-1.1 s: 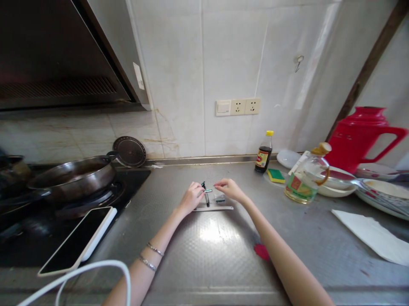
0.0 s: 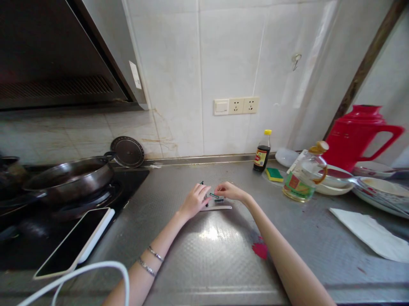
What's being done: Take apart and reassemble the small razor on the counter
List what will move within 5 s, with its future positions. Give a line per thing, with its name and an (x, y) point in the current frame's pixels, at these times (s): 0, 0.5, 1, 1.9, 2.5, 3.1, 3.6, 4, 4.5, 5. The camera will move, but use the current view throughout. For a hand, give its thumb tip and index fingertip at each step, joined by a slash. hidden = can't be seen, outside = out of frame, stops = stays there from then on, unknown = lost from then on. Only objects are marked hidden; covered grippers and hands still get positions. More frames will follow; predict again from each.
left hand: (210, 198)/(212, 190) (218, 203)/(216, 187) (216, 203)/(216, 188) (216, 203)/(215, 190) (216, 204)/(215, 191) (216, 204)/(215, 191) (216, 203)/(214, 190) (216, 204)/(215, 191) (210, 188)/(210, 184) (191, 182)/(193, 185)
right hand: (214, 193)/(215, 198) (220, 191)/(220, 193) (220, 191)/(219, 194) (219, 195)/(217, 196) (218, 193)/(217, 195) (220, 195)/(217, 196) (220, 196)/(217, 198) (219, 194)/(217, 196) (220, 190)/(218, 191) (214, 202)/(210, 204)

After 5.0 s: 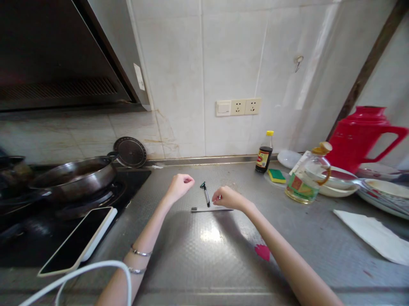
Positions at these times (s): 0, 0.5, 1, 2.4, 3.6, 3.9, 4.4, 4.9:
black and green razor: (206, 194) (206, 194) (205, 194) (252, 194) (258, 197) stops
gray toothbrush: (212, 209) (212, 209) (212, 209) (218, 213) (231, 209) (248, 195) (270, 199) (268, 200)
left hand: (194, 181)/(195, 184) (184, 193)/(185, 196) (190, 201)/(191, 204) (216, 211)/(218, 214) (225, 205)/(225, 206) (230, 199)/(233, 194) (220, 205)/(220, 190) (218, 204)/(221, 191)
right hand: (217, 202)/(212, 204) (222, 210)/(218, 208) (206, 198)/(209, 197) (255, 199)/(256, 201) (237, 212)/(236, 213) (253, 204)/(252, 207) (273, 208)/(273, 212) (269, 207)/(269, 210)

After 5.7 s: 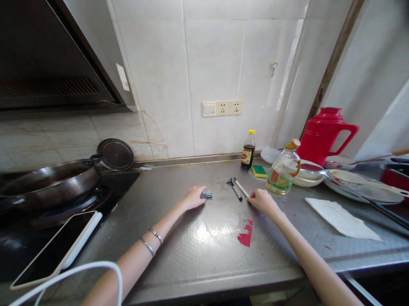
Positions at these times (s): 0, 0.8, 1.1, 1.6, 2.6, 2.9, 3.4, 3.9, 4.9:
clear plastic razor blade case: (207, 195) (208, 194) (212, 195) (226, 202) (248, 186) (247, 186) stops
left hand: (205, 200)/(208, 190) (206, 200)/(207, 188) (210, 201)/(211, 187) (225, 212)/(226, 186) (192, 200)/(195, 191) (191, 203)/(194, 193) (191, 203)/(194, 196) (191, 199)/(194, 194) (186, 197)/(191, 195)
right hand: (251, 200)/(251, 202) (247, 198)/(250, 201) (239, 197)/(237, 189) (230, 212)/(222, 198) (254, 190)/(246, 183) (252, 193)/(244, 185) (250, 190)/(246, 181) (230, 184)/(230, 185) (244, 197)/(247, 202)

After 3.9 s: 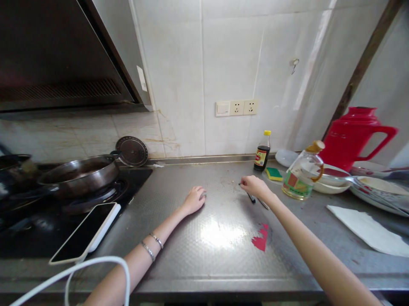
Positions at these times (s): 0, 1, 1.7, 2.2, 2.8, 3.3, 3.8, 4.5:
black and green razor: (250, 196) (250, 196) (250, 196) (250, 196) (250, 196) (250, 196) (250, 196) (245, 187)
gray toothbrush: (261, 202) (257, 195) (256, 195) (255, 193) stops
left hand: (204, 197)/(207, 193) (199, 195)/(203, 193) (199, 195)/(203, 193) (199, 195)/(203, 192) (198, 195)/(202, 191) (195, 194)/(195, 189) unknown
right hand: (244, 185)/(244, 186) (260, 199)/(262, 204) (259, 198)/(263, 205) (242, 186)/(242, 190) (224, 193)/(223, 189) (224, 193)/(224, 190) (228, 190)/(226, 188) (249, 189)/(249, 188)

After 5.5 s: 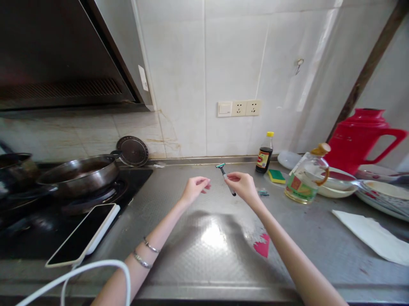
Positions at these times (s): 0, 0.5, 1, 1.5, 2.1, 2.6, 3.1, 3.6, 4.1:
black and green razor: (226, 178) (217, 182) (216, 182) (205, 193) (204, 199) (203, 198) (203, 198) (204, 191) (204, 191)
left hand: (210, 180)/(210, 182) (219, 180)/(220, 186) (221, 181)/(218, 183) (208, 192)/(206, 194) (206, 198)/(204, 200) (206, 199)/(203, 195) (205, 195)/(204, 194) (217, 209)/(219, 211) (215, 206)/(218, 210)
right hand: (227, 179)/(226, 178) (219, 186)/(217, 183) (220, 190)/(217, 186) (234, 197)/(229, 193) (239, 202)/(234, 200) (239, 203)/(234, 202) (251, 196)/(246, 195) (260, 200)/(263, 202) (258, 199)/(259, 204)

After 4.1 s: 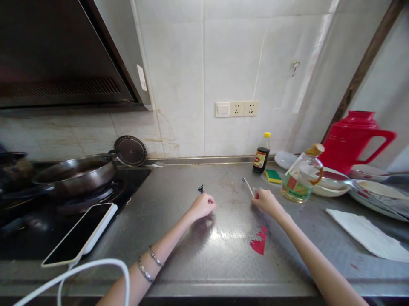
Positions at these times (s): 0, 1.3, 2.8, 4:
gray toothbrush: (252, 193) (214, 204) stops
clear plastic razor blade case: (259, 191) (259, 191) (261, 192) (225, 200)
left hand: (213, 205)/(215, 209) (213, 194)/(213, 194) (205, 200)/(202, 207) (225, 209)/(224, 195)
right hand: (255, 199)/(256, 203) (226, 200)/(229, 206) (265, 197)/(258, 186) (232, 206)/(222, 185)

